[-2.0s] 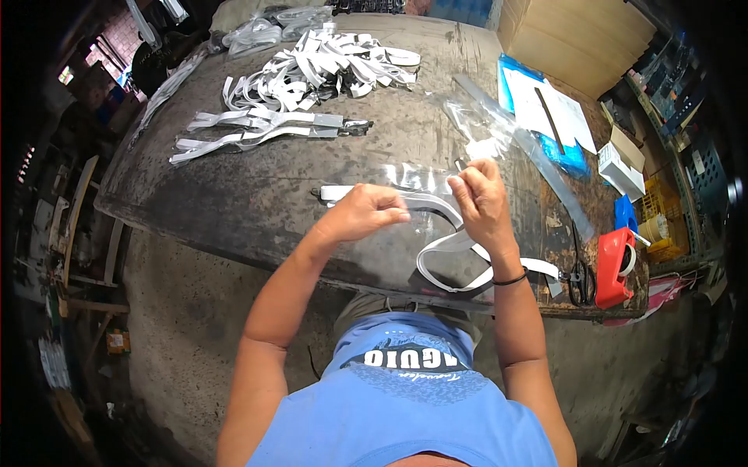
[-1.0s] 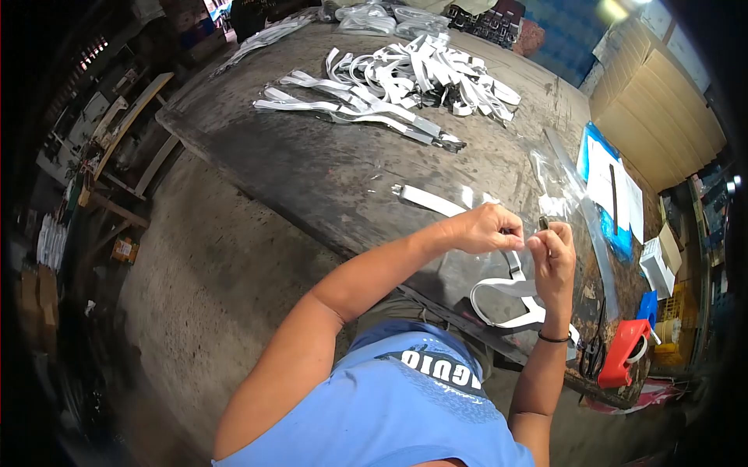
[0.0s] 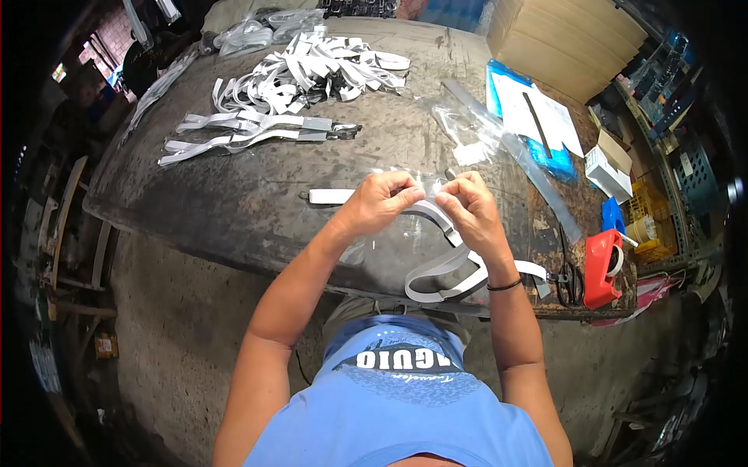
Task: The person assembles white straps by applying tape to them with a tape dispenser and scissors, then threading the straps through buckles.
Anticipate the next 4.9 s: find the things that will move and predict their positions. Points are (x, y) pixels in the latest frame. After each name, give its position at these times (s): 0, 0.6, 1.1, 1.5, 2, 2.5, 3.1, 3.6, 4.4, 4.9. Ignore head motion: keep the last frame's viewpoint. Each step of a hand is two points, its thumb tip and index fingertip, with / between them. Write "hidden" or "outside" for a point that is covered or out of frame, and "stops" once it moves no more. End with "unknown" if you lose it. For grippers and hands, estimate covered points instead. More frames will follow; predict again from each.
white Y-shaped suspender strap: (458, 257) (459, 281) (459, 257) (460, 256) (468, 255) (454, 248) (444, 245) (442, 249) (461, 248) (463, 248)
clear plastic sleeve: (392, 231) (407, 233) (406, 230) (406, 230) (392, 230) (349, 229) (350, 234) (351, 235) (343, 236) (338, 238)
left hand: (419, 196)/(416, 200) (430, 196)/(424, 201) (433, 203)/(424, 202) (430, 199)/(429, 202) (409, 195)/(403, 198) (377, 192)/(369, 189) (384, 206)/(376, 200) (391, 212)/(385, 208) (386, 210)/(385, 205) (368, 214)/(366, 214)
right hand: (437, 198)/(442, 197) (434, 202)/(438, 196) (444, 197)/(447, 193) (437, 202)/(445, 193) (465, 193)/(458, 172) (431, 195)/(425, 175) (421, 197)/(412, 171) (411, 207)/(394, 152) (421, 204)/(418, 194) (422, 217)/(425, 209)

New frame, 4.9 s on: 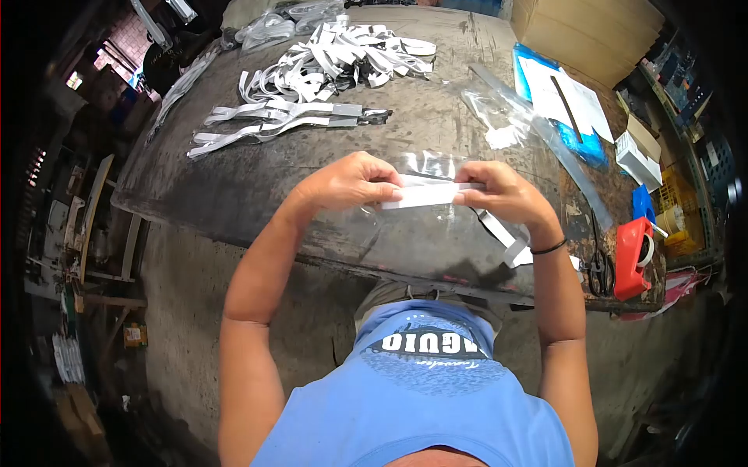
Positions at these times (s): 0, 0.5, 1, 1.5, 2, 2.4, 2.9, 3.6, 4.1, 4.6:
white Y-shaped suspender strap: (497, 230) (496, 241) (471, 211) (411, 198) (488, 227) (501, 233) (462, 245) (444, 236) (461, 237) (483, 238)
clear plastic sleeve: (372, 219) (340, 217) (317, 221) (299, 200) (356, 217) (365, 220) (380, 227) (401, 226) (426, 230) (423, 230)
left hand: (401, 195)/(400, 196) (404, 199)/(399, 195) (355, 227)/(359, 216) (214, 205)/(201, 197) (353, 204)/(354, 193) (366, 209)/(359, 211) (372, 211)/(364, 215) (422, 217)/(409, 217) (435, 220)/(421, 220) (442, 217)/(432, 216)
right hand: (455, 198)/(458, 190) (436, 201)/(438, 190) (450, 184)/(452, 184) (422, 187)/(428, 189) (379, 208)/(387, 207) (422, 224)/(429, 221) (460, 244)/(463, 244) (456, 236)/(458, 235) (473, 240)/(476, 237) (516, 239)/(518, 224)

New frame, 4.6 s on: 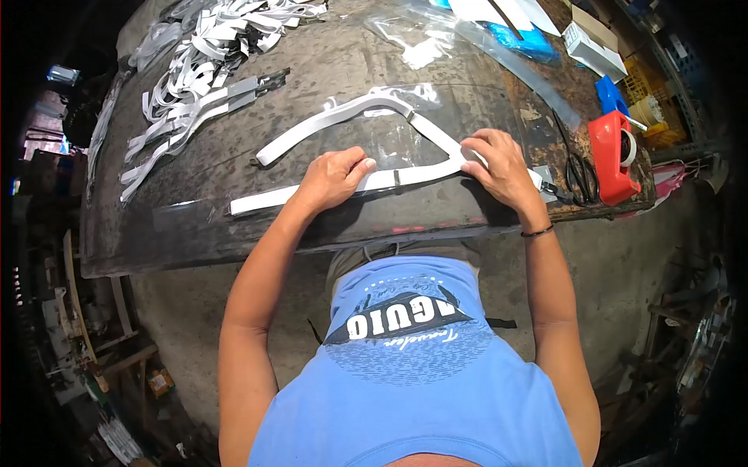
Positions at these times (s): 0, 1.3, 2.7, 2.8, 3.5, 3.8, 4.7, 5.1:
white Y-shaped suspender strap: (427, 173) (405, 179) stops
clear plastic sleeve: (351, 187) (308, 205) (300, 207) stops
clear plastic sleeve: hidden hidden (315, 54) (269, 83) (261, 106) (286, 73) (336, 92) (169, 113)
left hand: (370, 165)/(360, 167) (240, 214)/(230, 210) (275, 93)/(242, 57) (273, 94)/(250, 61) (271, 108)/(265, 105) (284, 80)/(290, 68) (333, 89)/(343, 81) (84, 140)/(88, 137)
right hand: (466, 164)/(465, 147) (447, 193)/(444, 158) (322, 47)/(313, 35) (281, 71)/(261, 53) (266, 86)/(258, 77) (290, 67)/(286, 57) (315, 69)/(329, 60) (268, 82)/(269, 78)

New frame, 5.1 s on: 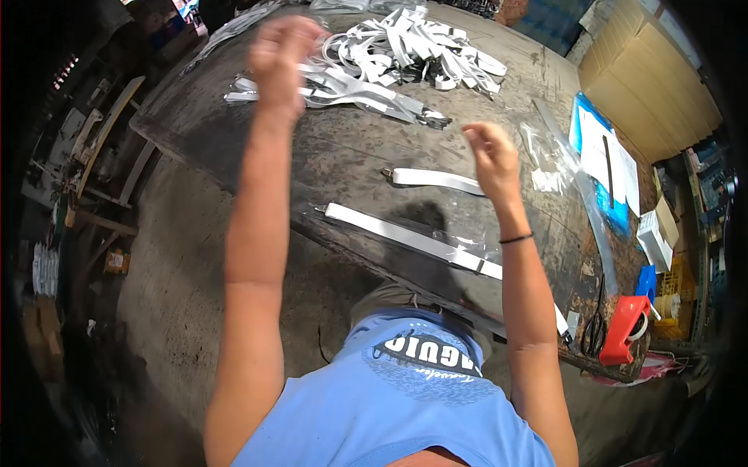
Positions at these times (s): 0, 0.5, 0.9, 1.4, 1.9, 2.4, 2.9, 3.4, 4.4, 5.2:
white Y-shaped suspender strap: (482, 266) (521, 243) (503, 272) (511, 277) (511, 278) (513, 278) (513, 278) (520, 280) (528, 276) (531, 274)
clear plastic sleeve: (392, 88) (344, 124) (438, 170) (450, 177) (451, 170) (455, 175) (459, 182) (454, 190) (455, 183) (484, 172)
left hand: (306, 25)/(308, 26) (376, 111)/(374, 117) (446, 162)/(441, 162) (457, 172)/(451, 168) (456, 156)/(458, 156) (461, 168)/(462, 166) (458, 178)/(461, 172) (476, 179)/(470, 177) (487, 184)/(476, 182) (460, 183)/(458, 176)
right hand: (466, 135)/(465, 131) (417, 168)/(420, 158) (492, 168)/(496, 158) (497, 184)/(499, 173) (506, 179)/(505, 169) (501, 176)/(504, 165) (498, 181)/(500, 172) (495, 179)/(508, 161) (511, 208)/(516, 195) (551, 180)/(549, 182)

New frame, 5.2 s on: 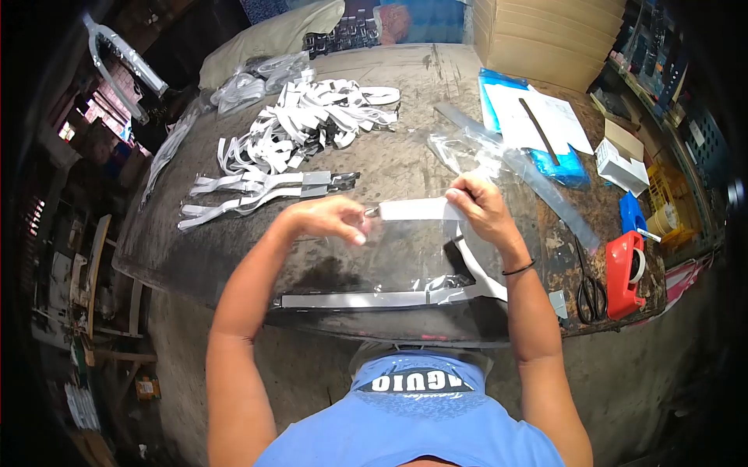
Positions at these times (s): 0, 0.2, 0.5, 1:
white Y-shaped suspender strap: (482, 284) (486, 283) (482, 279) (472, 270)
clear plastic sleeve: (380, 222) (383, 182) (395, 105) (401, 141)
left hand: (362, 242)/(364, 233) (329, 197)/(323, 192) (343, 50)/(340, 17) (406, 138)/(433, 148)
right hand: (448, 194)/(450, 195) (468, 175)/(468, 182) (464, 148)/(463, 155) (449, 149)/(447, 156)

